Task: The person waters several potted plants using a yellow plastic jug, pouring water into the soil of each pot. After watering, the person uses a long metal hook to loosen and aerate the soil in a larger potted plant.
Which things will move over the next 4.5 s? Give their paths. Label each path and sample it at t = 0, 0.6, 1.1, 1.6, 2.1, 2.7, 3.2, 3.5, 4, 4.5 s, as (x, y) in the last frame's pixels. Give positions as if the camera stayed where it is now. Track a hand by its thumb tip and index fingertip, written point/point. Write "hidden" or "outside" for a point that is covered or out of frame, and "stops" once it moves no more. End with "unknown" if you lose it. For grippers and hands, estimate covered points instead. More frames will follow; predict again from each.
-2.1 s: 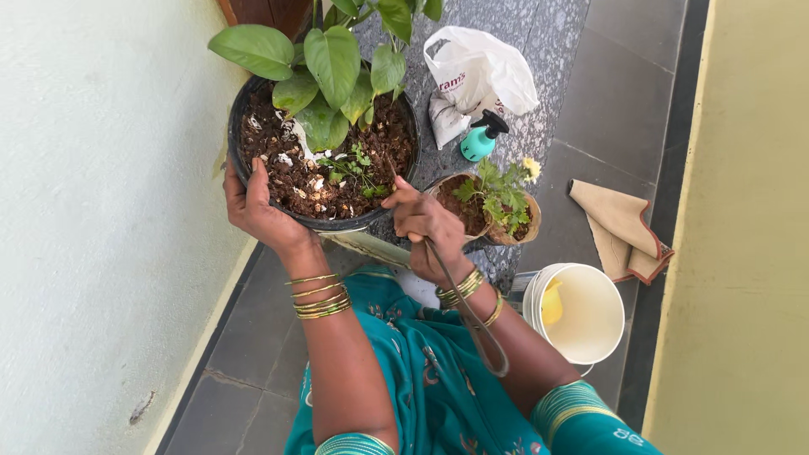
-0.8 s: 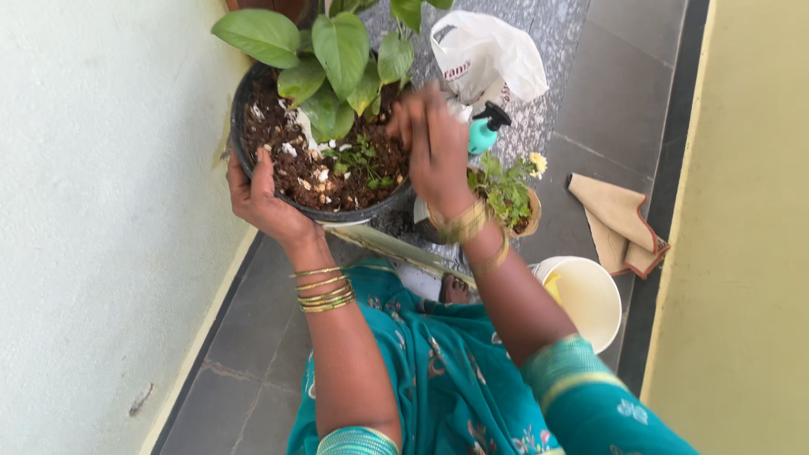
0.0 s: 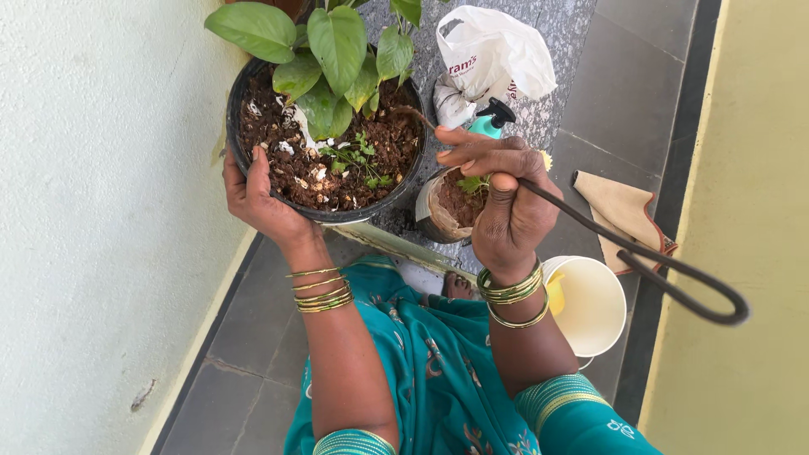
long metal hook with looped handle: (562, 206) (510, 192) (599, 185) (573, 206) (592, 216) (569, 192) (567, 181) (551, 191) (567, 169) (611, 214)
left hand: (255, 147)/(244, 125) (254, 148)/(245, 127) (276, 168)/(248, 124) (256, 138)/(255, 115) (218, 153)/(224, 109) stops
right hand: (500, 181)/(473, 167) (461, 172)/(442, 169) (525, 165)/(498, 153) (511, 179)/(486, 165) (523, 177)/(492, 158) (497, 159)/(471, 150) (496, 161)/(470, 156) (489, 173)/(461, 163) (499, 148)/(476, 140) (525, 182)/(491, 167)

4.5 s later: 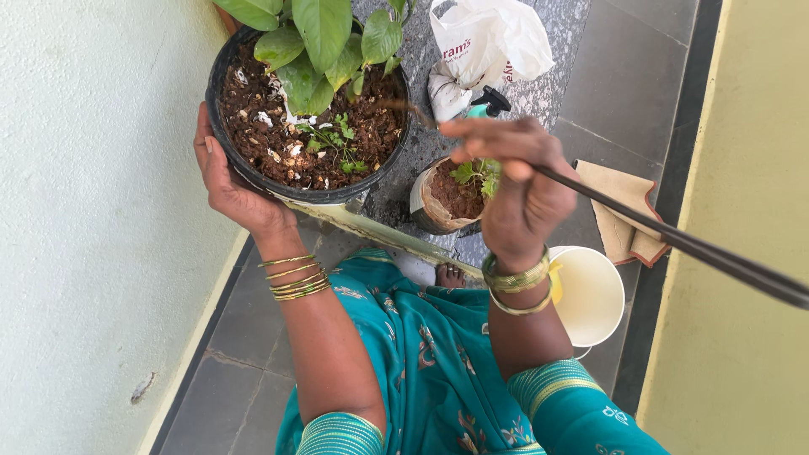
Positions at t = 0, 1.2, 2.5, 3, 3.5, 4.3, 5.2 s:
long metal hook with looped handle: (594, 196) (579, 154) (564, 151) (547, 146) (477, 54) (464, 197) (564, 84)
left hand: (205, 140)/(207, 100) (207, 137)/(208, 98) (211, 136)/(209, 100) (221, 134)/(213, 99) (237, 125)/(227, 101) (242, 128)/(226, 95) (236, 124)/(226, 95)
right hand: (505, 164)/(473, 150) (511, 141)/(482, 133) (518, 125)/(500, 126) (496, 114)/(477, 105) (444, 57)/(418, 66) (427, 183)/(417, 167) (496, 79)/(470, 82)

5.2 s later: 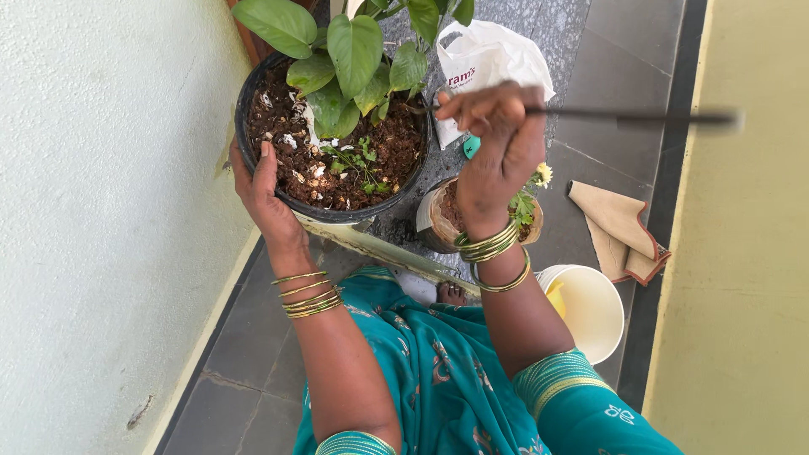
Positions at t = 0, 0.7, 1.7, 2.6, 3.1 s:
long metal hook with looped handle: (569, 112) (605, 168) (572, 148) (423, 133) (409, 138)
right hand: (510, 108)/(485, 110) (567, 170)/(520, 147) (522, 145)/(477, 130) (365, 131)/(347, 129) (348, 139)/(330, 128)

